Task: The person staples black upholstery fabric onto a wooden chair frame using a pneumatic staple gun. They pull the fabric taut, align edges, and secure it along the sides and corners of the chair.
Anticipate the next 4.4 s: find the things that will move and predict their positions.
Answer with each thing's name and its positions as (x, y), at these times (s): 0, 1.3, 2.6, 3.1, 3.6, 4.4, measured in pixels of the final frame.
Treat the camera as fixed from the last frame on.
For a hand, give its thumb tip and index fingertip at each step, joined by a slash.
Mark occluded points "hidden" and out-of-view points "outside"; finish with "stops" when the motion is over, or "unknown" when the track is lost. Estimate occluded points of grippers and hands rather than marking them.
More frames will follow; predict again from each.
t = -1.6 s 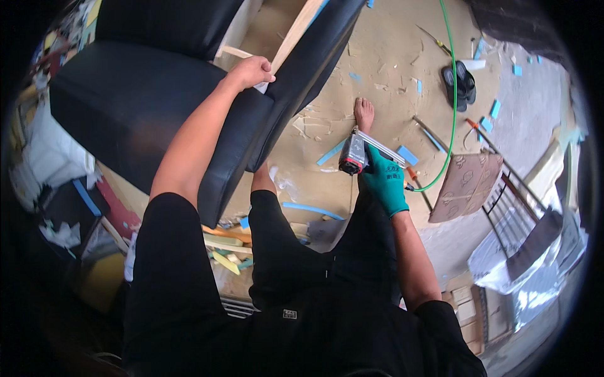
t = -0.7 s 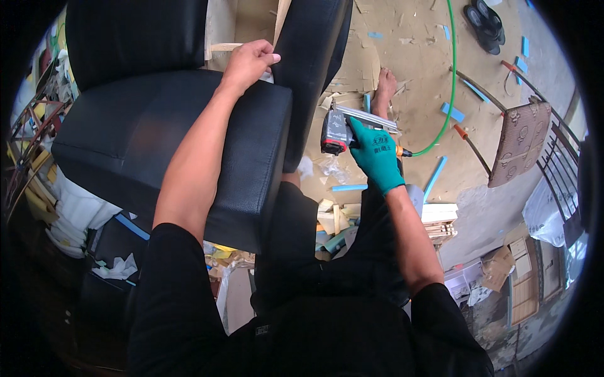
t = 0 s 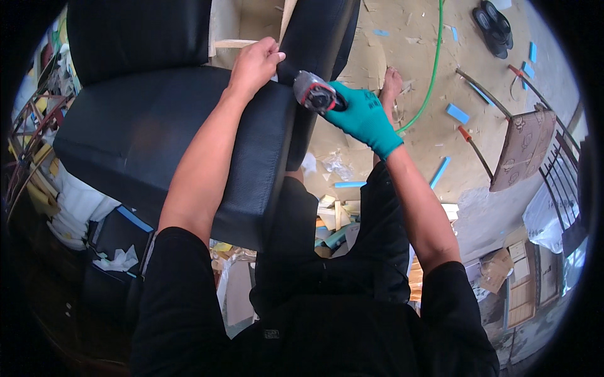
pneumatic staple gun: (319, 95) (338, 100) (319, 14) (310, 15) (307, 21) (477, 77)
black upholstery fabric: (316, 45) (322, 32) (313, 51) (313, 60) (312, 62) outside
left hand: (281, 55)/(273, 57) (302, 38)/(292, 34) (294, 15)/(281, 16) (284, 16)/(282, 15) (289, 13)/(284, 14) outside
right hand: (325, 110)/(325, 91) (348, 110)/(352, 100) (334, 39)/(333, 26) (324, 30)/(319, 16) (329, 27)/(326, 16) (483, 94)/(481, 80)

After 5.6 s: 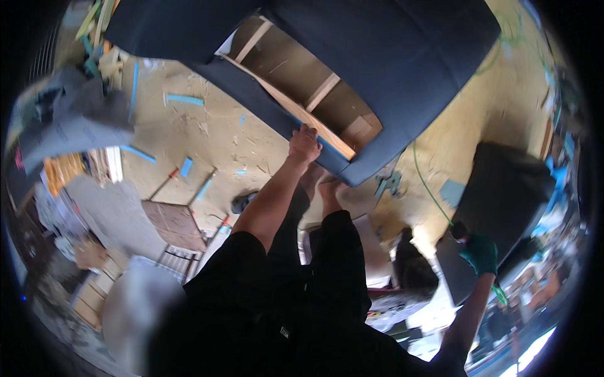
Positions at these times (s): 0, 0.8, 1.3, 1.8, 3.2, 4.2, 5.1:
pneumatic staple gun: (462, 234) (346, 16) (345, 29) (345, 29) (345, 29) (318, 50) (298, 97)
black upholstery fabric: (269, 108) (275, 110) (279, 115) (279, 110) (255, 97) (261, 100) (263, 107)
left hand: (318, 144)/(312, 133) (320, 135)/(318, 132) (324, 140)/(323, 145) (315, 133)/(313, 136) (286, 100)/(272, 91) (297, 105)/(281, 98) (302, 104)/(275, 104)
right hand: (463, 248)/(467, 240) (355, 31)/(349, 8) (293, 117)/(300, 118) (303, 112)/(304, 113) (307, 100)/(312, 99) (324, 48)/(320, 46) (311, 93)/(308, 88)

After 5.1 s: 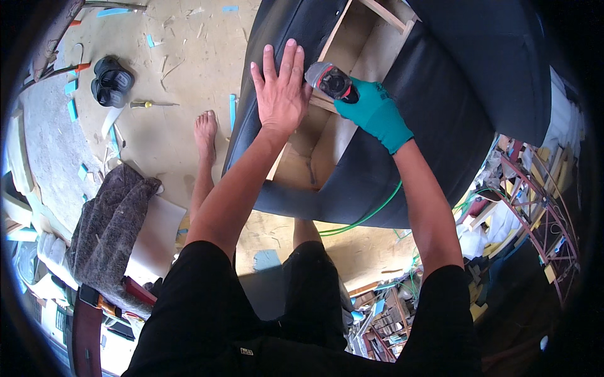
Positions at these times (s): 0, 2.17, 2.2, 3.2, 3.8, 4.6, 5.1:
pneumatic staple gun: (332, 83) (421, 145) (421, 145) (421, 145) (421, 145) (423, 134) (448, 153)
black upholstery fabric: (288, 33) (266, 91) (265, 90) (271, 97) (284, 68) (281, 70) (279, 74)
left hand: (306, 84)/(300, 48) (258, 161)/(252, 156) (257, 160)/(251, 154) (255, 133)/(256, 109) (278, 122)/(280, 96) (279, 128)/(284, 104) (281, 132)/(279, 107)
right hand: (340, 98)/(342, 91) (303, 165)/(294, 167) (300, 165)/(292, 168) (279, 135)/(275, 134) (284, 136)/(279, 138) (412, 153)/(425, 148) (453, 173)/(448, 162)

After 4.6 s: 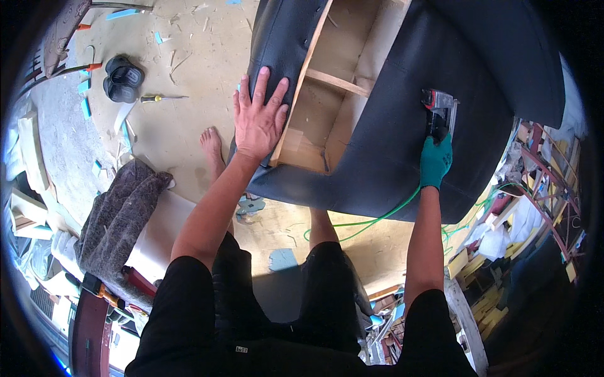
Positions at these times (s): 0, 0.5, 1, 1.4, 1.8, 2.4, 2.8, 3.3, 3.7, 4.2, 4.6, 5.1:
pneumatic staple gun: (440, 113) (468, 128) (334, 65) (333, 64) (319, 99) (441, 142) (430, 149) (308, 135) (305, 134) (301, 150) (298, 164) (439, 149)
black upholstery fabric: (281, 47) (280, 51) (277, 56) (272, 58) (273, 59) (271, 100) (271, 101) (270, 92) (267, 92) (266, 98) (266, 103) (269, 119)
left hand: (284, 106)/(287, 81) (286, 111)/(282, 84) (291, 105)/(291, 79) (292, 106)/(294, 82) (291, 107)/(286, 78) (245, 142)/(237, 119) (260, 146)/(248, 124) (266, 149)/(265, 129) (271, 152)/(268, 133) (273, 153)/(266, 132) (269, 156)/(261, 136) (257, 166)/(246, 142)
right hand: (430, 134)/(443, 128) (475, 149)/(469, 138) (334, 90)/(335, 79) (334, 87)/(339, 83) (324, 117)/(330, 107) (430, 150)/(441, 144) (408, 165)/(421, 160) (306, 155)/(313, 139) (307, 152)/(314, 138) (306, 166)/(311, 152) (304, 180)/(311, 165) (426, 159)/(441, 153)

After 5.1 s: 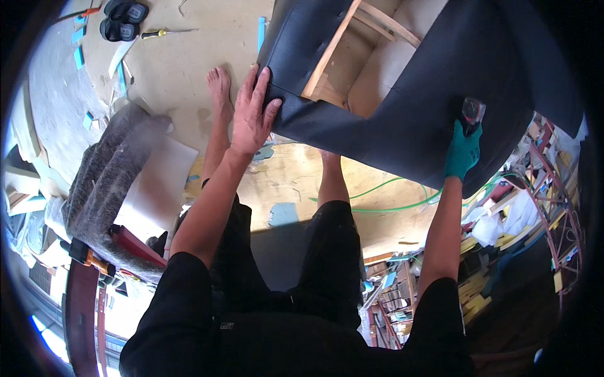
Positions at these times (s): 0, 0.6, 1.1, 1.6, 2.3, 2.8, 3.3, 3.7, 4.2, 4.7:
pneumatic staple gun: (472, 115) (462, 121) (462, 121) (462, 121) (462, 121) (462, 121) (462, 121) (462, 121) (465, 113) (422, 132)
black upholstery fabric: (302, 47) (293, 36) (284, 51) (287, 56) (295, 52) (300, 42) (306, 44) (302, 42) (298, 47) (296, 44)
left hand: (280, 100)/(271, 71) (286, 72)/(297, 65) (288, 132)/(284, 100) (309, 136)/(291, 103) (259, 113)/(246, 101) (270, 99)/(254, 80) (281, 100)/(250, 83) (298, 97)/(253, 79) (301, 98)/(248, 83) (301, 100)/(247, 85)
right hand: (458, 122)/(472, 120) (310, 103)/(319, 94) (314, 107)/(316, 105) (307, 111)/(315, 113) (315, 113)/(318, 113) (322, 114)/(325, 113) (321, 111)/(320, 111) (345, 106)/(349, 97) (448, 125)/(458, 121) (417, 148)/(418, 131)

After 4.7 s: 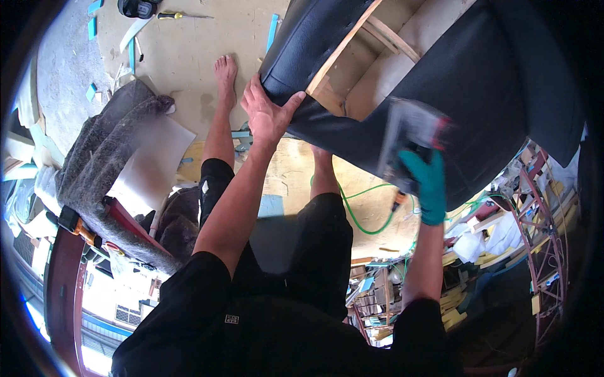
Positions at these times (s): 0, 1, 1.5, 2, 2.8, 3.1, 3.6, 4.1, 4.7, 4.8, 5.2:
pneumatic staple gun: (412, 141) (312, 118) (321, 116) (321, 117) (324, 113) (334, 119) (459, 133) (457, 138) stops
black upholstery fabric: (307, 45) (316, 33) (318, 24) (316, 28) (314, 30) (315, 33) (312, 38) (311, 43) (321, 25) (319, 27) (306, 39)
left hand: (303, 97)/(255, 76) (289, 112)/(255, 90) (284, 88)/(259, 68) (290, 86)/(270, 63) (297, 99)/(271, 73) (297, 100)/(271, 74) (284, 95)/(267, 74) (279, 96)/(266, 76) (283, 95)/(268, 74) (285, 96)/(270, 74) (288, 97)/(285, 76)
right hand: (404, 155)/(408, 140) (318, 133)/(322, 115) (323, 134)/(327, 114) (323, 137)/(327, 115) (325, 134)/(330, 115) (339, 140)/(345, 114) (449, 139)/(467, 140) (313, 104)/(317, 108) (301, 84)/(306, 88) stops

